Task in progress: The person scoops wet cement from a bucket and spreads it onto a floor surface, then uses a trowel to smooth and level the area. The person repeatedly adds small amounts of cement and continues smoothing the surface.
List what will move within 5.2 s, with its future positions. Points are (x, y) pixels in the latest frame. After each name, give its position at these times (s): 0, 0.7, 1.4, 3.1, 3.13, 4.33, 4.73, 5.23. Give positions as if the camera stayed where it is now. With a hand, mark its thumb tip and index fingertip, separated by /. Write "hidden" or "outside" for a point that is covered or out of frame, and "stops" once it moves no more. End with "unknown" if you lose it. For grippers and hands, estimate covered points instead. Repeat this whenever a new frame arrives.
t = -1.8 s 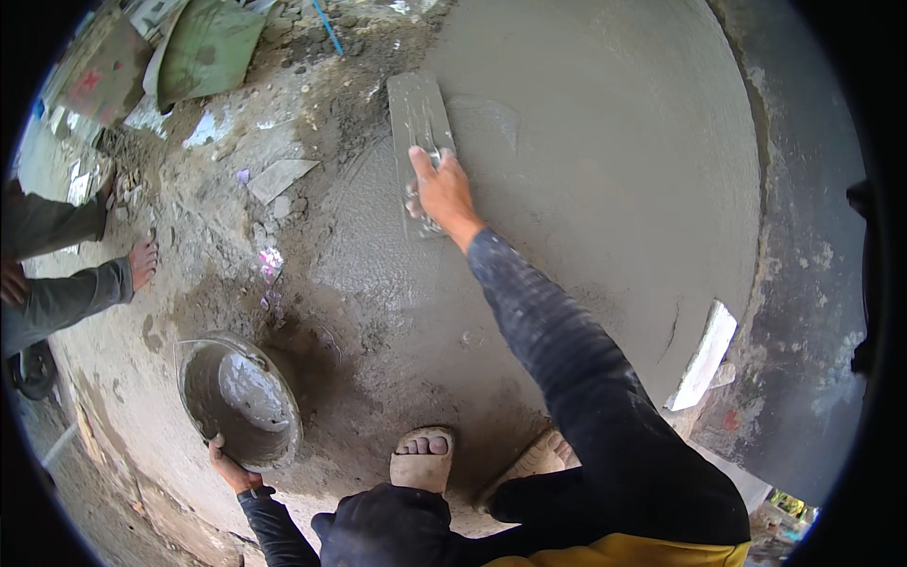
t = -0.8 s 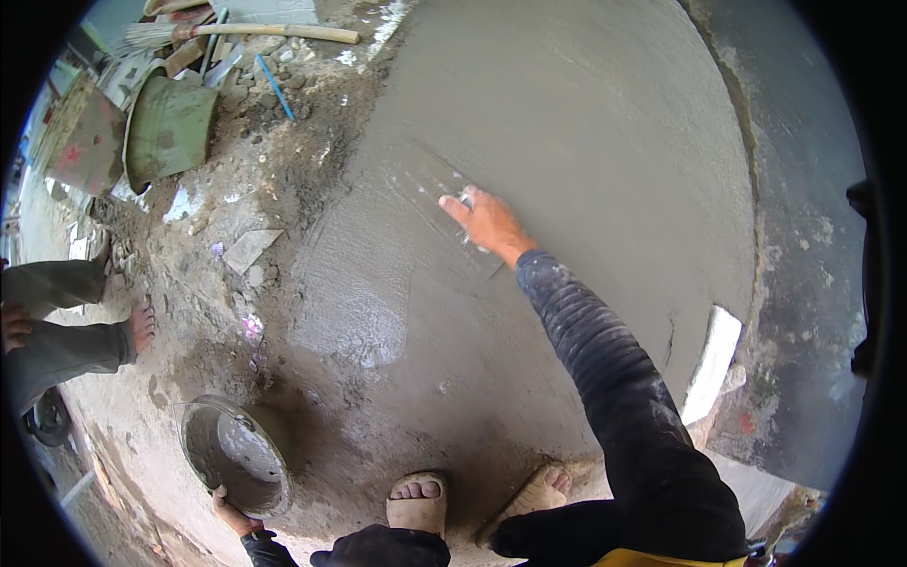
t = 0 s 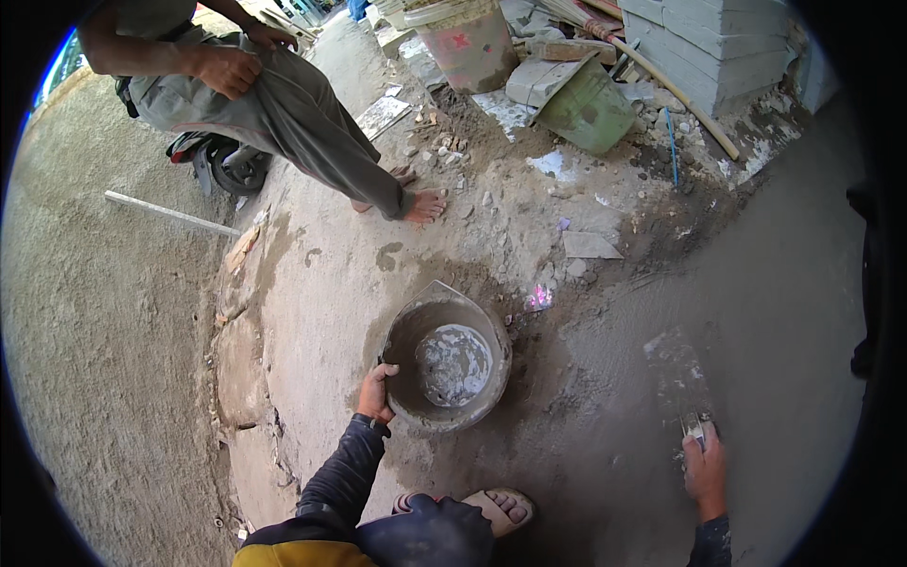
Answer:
metal finishing trowel: (683, 397) (575, 462) (638, 504) (656, 535) (658, 534) (668, 522) (662, 523) (610, 491)
cement-coated bucket with wire handle: (445, 361) (524, 415) (476, 390) (435, 384) stops
left hand: (394, 367)/(403, 358) (477, 413)/(480, 379) (417, 380)/(429, 368) (615, 453)/(632, 451) (615, 452)/(631, 450) (609, 462)/(621, 457) (616, 458)/(628, 456) (568, 415)/(599, 408)
right hand: (687, 437)/(691, 438) (544, 462)/(572, 449) (616, 527)/(637, 524) (647, 566)/outside (647, 566)/outside (658, 551)/(665, 553) (654, 549)/(662, 550) (611, 507)/(620, 506)

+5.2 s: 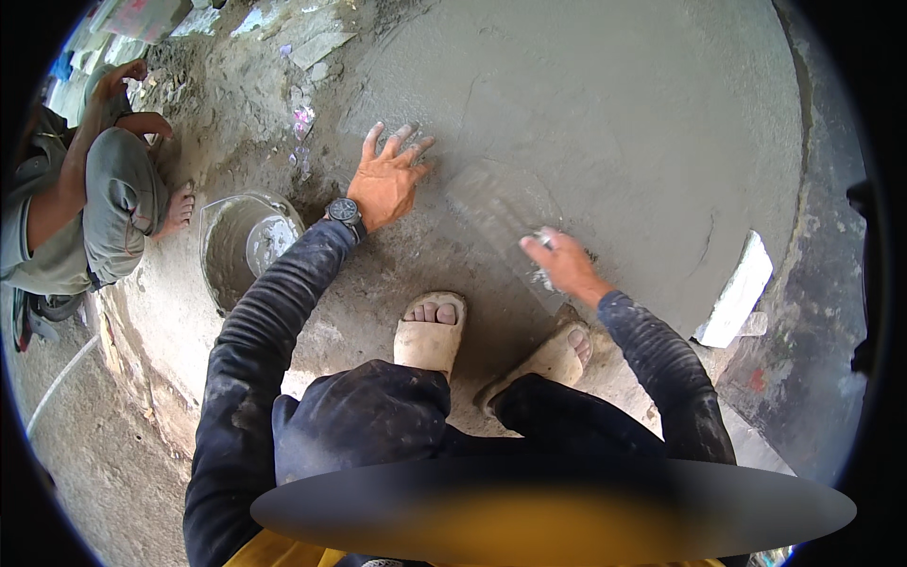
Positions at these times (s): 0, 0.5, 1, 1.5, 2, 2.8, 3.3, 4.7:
metal finishing trowel: (516, 231) (567, 242) (554, 149) (586, 143) (490, 185) (318, 203) (333, 259) (438, 224)
cement-coated bucket with wire handle: (255, 255) (255, 255) (255, 255) (255, 255) (255, 255) (281, 243) (287, 251) (255, 300)
left hand: (407, 191)/(432, 165) (377, 214)/(406, 186) (377, 194)/(399, 159) (388, 259)/(397, 220) (311, 268)/(294, 226) (260, 283)/(244, 264) (259, 299)/(242, 278) (238, 344)/(240, 334)
right hand: (529, 243)/(542, 240) (573, 270)/(591, 260) (571, 164)/(588, 166) (596, 136)/(597, 155) (516, 197)/(536, 195) (322, 252)/(329, 227) (339, 260)/(364, 242) (459, 237)/(482, 228)

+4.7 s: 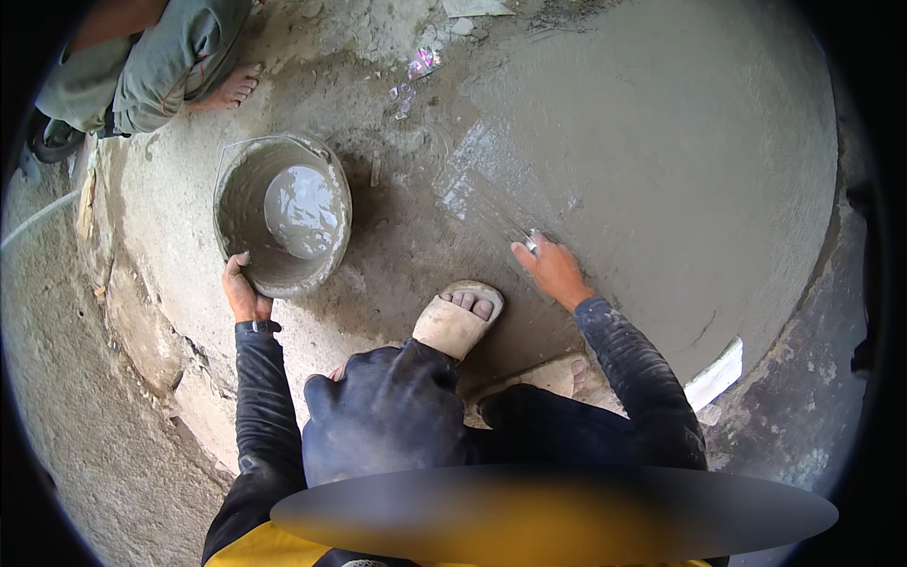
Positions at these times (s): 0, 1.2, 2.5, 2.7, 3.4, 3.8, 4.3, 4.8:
metal finishing trowel: (505, 220) (555, 137) (643, 202) (671, 249) (604, 224) (688, 200) (554, 153) (462, 193)
cement-coated bucket with wire handle: (283, 215) (278, 221) (261, 220) (261, 221) (258, 221) (257, 226) (301, 199) (379, 167)
left hand: (245, 256)/(252, 245) (243, 262)/(249, 249) (231, 257)/(238, 246) (231, 259)/(239, 246) (227, 261)/(234, 247) (226, 263)/(235, 250) (252, 242)/(257, 230) (337, 208)/(319, 163)
right hand: (523, 240)/(539, 240) (538, 155)/(555, 165) (643, 197)/(642, 211) (687, 250)/(674, 257) (620, 231)/(628, 236) (702, 195)/(686, 213) (566, 173)/(570, 173) (427, 194)/(459, 184)

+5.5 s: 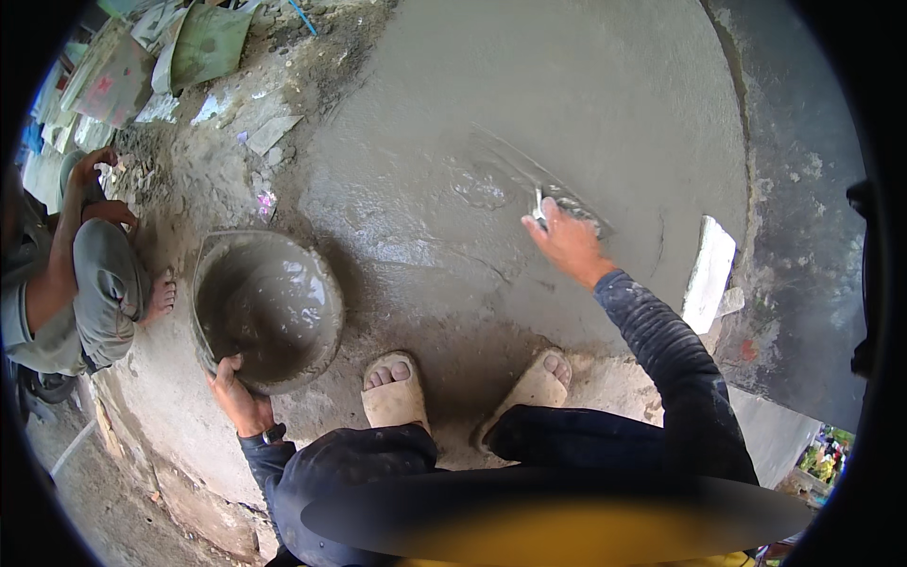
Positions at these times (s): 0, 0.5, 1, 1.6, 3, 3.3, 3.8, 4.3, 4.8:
metal finishing trowel: (536, 190) (554, 163) (547, 130) (383, 198) (350, 224) (374, 214) (362, 284) (352, 253) (310, 236)
cement-coated bucket with wire handle: (269, 312) (233, 360) (241, 368) (249, 375) (255, 380) (259, 380) (257, 377) (257, 374) (250, 363)
left hand: (235, 362)/(224, 344) (212, 405)/(214, 393) (222, 415)/(221, 403) (231, 422)/(229, 413) (235, 424)/(235, 416) (240, 425)/(239, 416) (239, 423)/(238, 413) (239, 419)/(238, 411) (235, 408)/(224, 393)
right hand: (523, 227)/(543, 220) (553, 174)/(565, 183) (563, 119)/(556, 138) (391, 193)/(409, 182) (351, 221)/(378, 214) (383, 226)/(409, 207) (377, 289)/(400, 269) (357, 260)/(384, 250) (327, 257)/(349, 226)

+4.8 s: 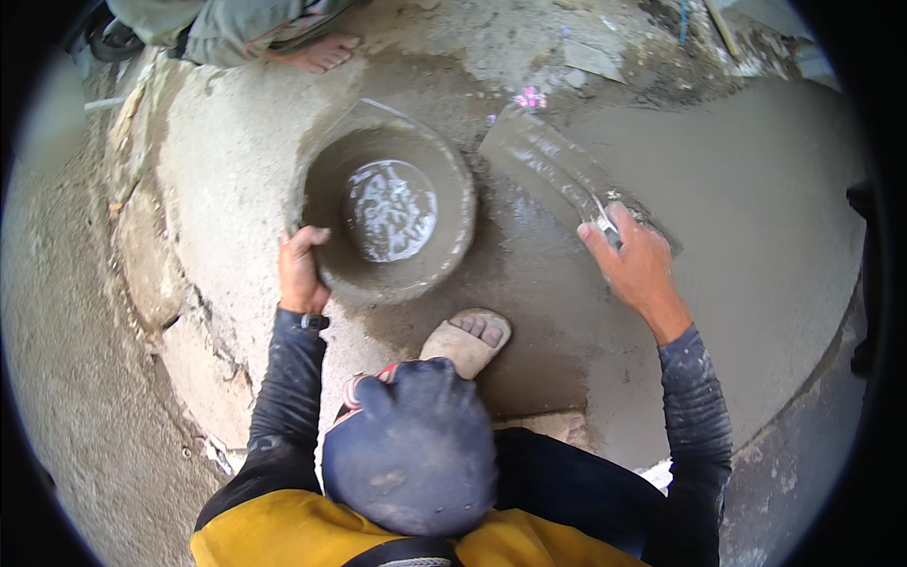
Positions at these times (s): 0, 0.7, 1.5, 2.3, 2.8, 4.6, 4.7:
metal finishing trowel: (578, 190) (505, 211) (550, 188) (601, 217) (630, 230) (634, 395) (633, 397)
cement-coated bucket with wire handle: (383, 208) (377, 213) (366, 217) (361, 214) (355, 211) (648, 370) (650, 380)
left hand: (322, 233)/(320, 207) (315, 236)/(311, 210) (305, 241)/(306, 222) (301, 236)/(307, 227) (297, 235)/(303, 227) (631, 365)/(654, 337) (635, 376)/(659, 351)
right hand: (584, 228)/(607, 218) (542, 242)/(553, 249) (542, 216)/(560, 219) (582, 248)/(596, 256) (641, 227)/(639, 236) (627, 388)/(634, 373) (626, 393)/(632, 375)

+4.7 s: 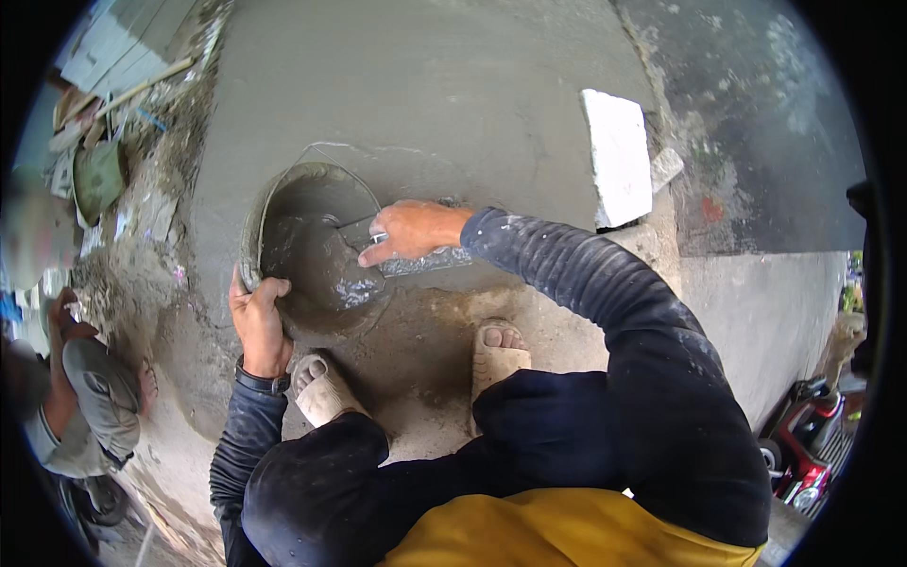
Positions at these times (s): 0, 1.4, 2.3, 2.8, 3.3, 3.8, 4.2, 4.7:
metal finishing trowel: (404, 241) (480, 267) (578, 187) (567, 186) (557, 177) (491, 150) (551, 135) (422, 220)
cement-coated bucket with wire handle: (317, 248) (260, 267) (247, 271) (240, 276) (240, 279) (236, 287) (235, 290) (233, 306)
left hand: (280, 281)/(269, 248) (210, 306)/(214, 301) (204, 315)/(208, 307) (200, 318)/(204, 310) (202, 322)/(204, 318) (201, 332)/(204, 322) (201, 335)/(204, 323) (202, 358)/(202, 350)
right hand: (368, 261)/(384, 236) (495, 277)/(504, 260) (586, 187)/(587, 199) (569, 177)/(572, 193) (572, 173)/(573, 189) (502, 147)/(513, 161) (554, 126)/(558, 148) (431, 231)/(452, 227)

